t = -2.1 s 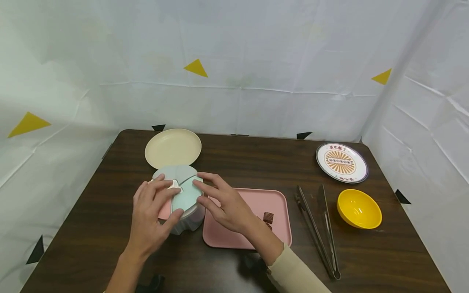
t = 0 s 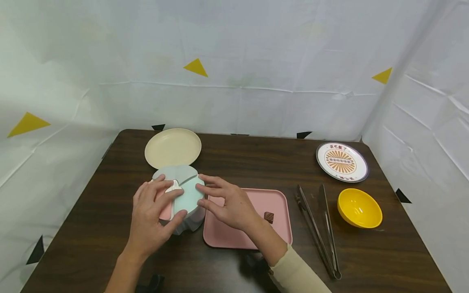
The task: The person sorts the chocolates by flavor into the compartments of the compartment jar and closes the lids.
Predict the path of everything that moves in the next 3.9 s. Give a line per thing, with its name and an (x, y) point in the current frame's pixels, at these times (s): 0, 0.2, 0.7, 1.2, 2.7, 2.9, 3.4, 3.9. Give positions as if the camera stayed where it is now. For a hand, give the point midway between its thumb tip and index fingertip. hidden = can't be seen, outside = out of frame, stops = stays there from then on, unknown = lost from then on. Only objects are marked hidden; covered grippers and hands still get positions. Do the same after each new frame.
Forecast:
left hand: (188, 199) (188, 199) (187, 202) (170, 208) (183, 212) (182, 210) (174, 197) (172, 194)
right hand: (202, 192) (201, 192) (195, 207) (197, 199) (204, 195) (203, 195) (204, 189) (202, 188)

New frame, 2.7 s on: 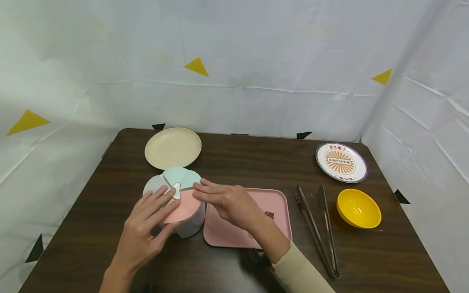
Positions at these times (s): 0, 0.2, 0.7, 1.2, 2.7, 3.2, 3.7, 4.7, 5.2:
metal tongs: (322, 229) (322, 229) (322, 229) (322, 229) (322, 229) (322, 229) (321, 228) (303, 222) (297, 225)
left hand: (183, 211) (182, 209) (174, 196) stops
right hand: (204, 194) (203, 194) (204, 189) (202, 187) (279, 195) (319, 217) (316, 217) (300, 219) (295, 222)

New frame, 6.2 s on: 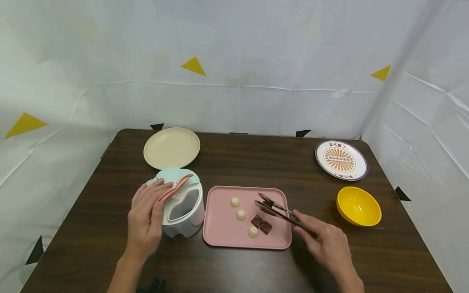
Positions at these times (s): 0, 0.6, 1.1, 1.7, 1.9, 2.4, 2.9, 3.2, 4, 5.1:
metal tongs: (293, 221) (250, 212) (224, 209) (223, 210) (222, 211) (221, 211) (262, 211) (286, 221) (301, 232) (262, 216)
square dark chocolate: (267, 203) (219, 202) (191, 202) (187, 204) (187, 204) hidden hidden hidden hidden hidden
square dark chocolate: (265, 227) (265, 227) (265, 227) (265, 227) (265, 227) (265, 227) (265, 227) (265, 227) (268, 224) (220, 202)
right hand: (293, 217) (254, 213) (228, 210) (227, 211) (227, 211) (227, 211) (262, 209) (285, 218) (300, 231) (264, 216)

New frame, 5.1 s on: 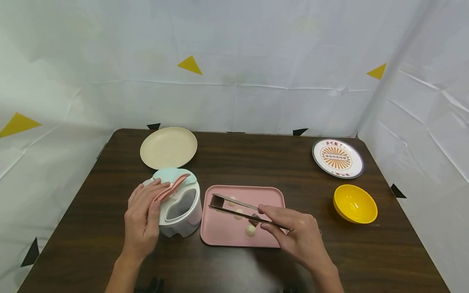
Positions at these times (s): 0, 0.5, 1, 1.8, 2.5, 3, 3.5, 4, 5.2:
metal tongs: (259, 215) (228, 212) (226, 212) (280, 217) (289, 227) (290, 228) (289, 223) (269, 214) (225, 209)
square dark chocolate: (217, 202) (187, 202) hidden hidden hidden hidden hidden hidden hidden
square dark chocolate: (254, 220) (254, 220) (254, 220) (254, 220) (254, 220) (255, 218) (256, 210) (228, 199) (186, 205)
right hand: (261, 215) (233, 210) (230, 210) (276, 213) (287, 224) (287, 224) (288, 221) (269, 213) (230, 208)

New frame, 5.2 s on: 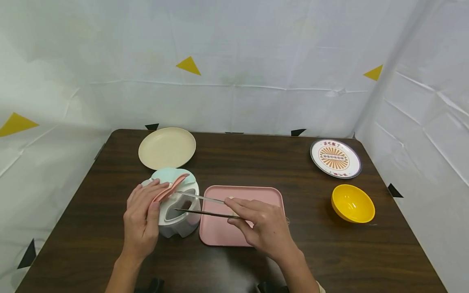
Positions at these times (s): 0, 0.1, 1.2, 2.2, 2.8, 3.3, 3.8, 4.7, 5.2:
metal tongs: (225, 209) (225, 209) (299, 214) (319, 227) (316, 230) stops
right hand: (230, 208) (230, 208) (293, 209) (317, 219) (313, 219) (317, 207) (234, 196) (194, 195) (194, 202)

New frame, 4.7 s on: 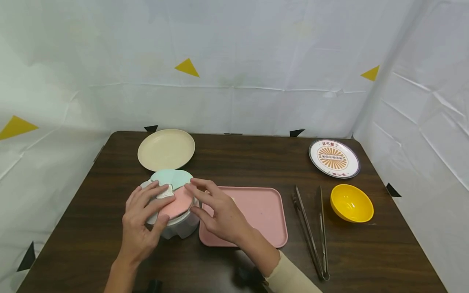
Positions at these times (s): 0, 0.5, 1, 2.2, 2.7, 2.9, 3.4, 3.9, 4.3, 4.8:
left hand: (176, 203) (176, 201) (177, 203) (167, 203) (164, 218) (170, 216) (176, 213) (173, 212) (163, 202) (159, 198)
right hand: (193, 195) (193, 203) (193, 203) (194, 207) (195, 200) (190, 209) (194, 203) (193, 203) (197, 193) (197, 192)

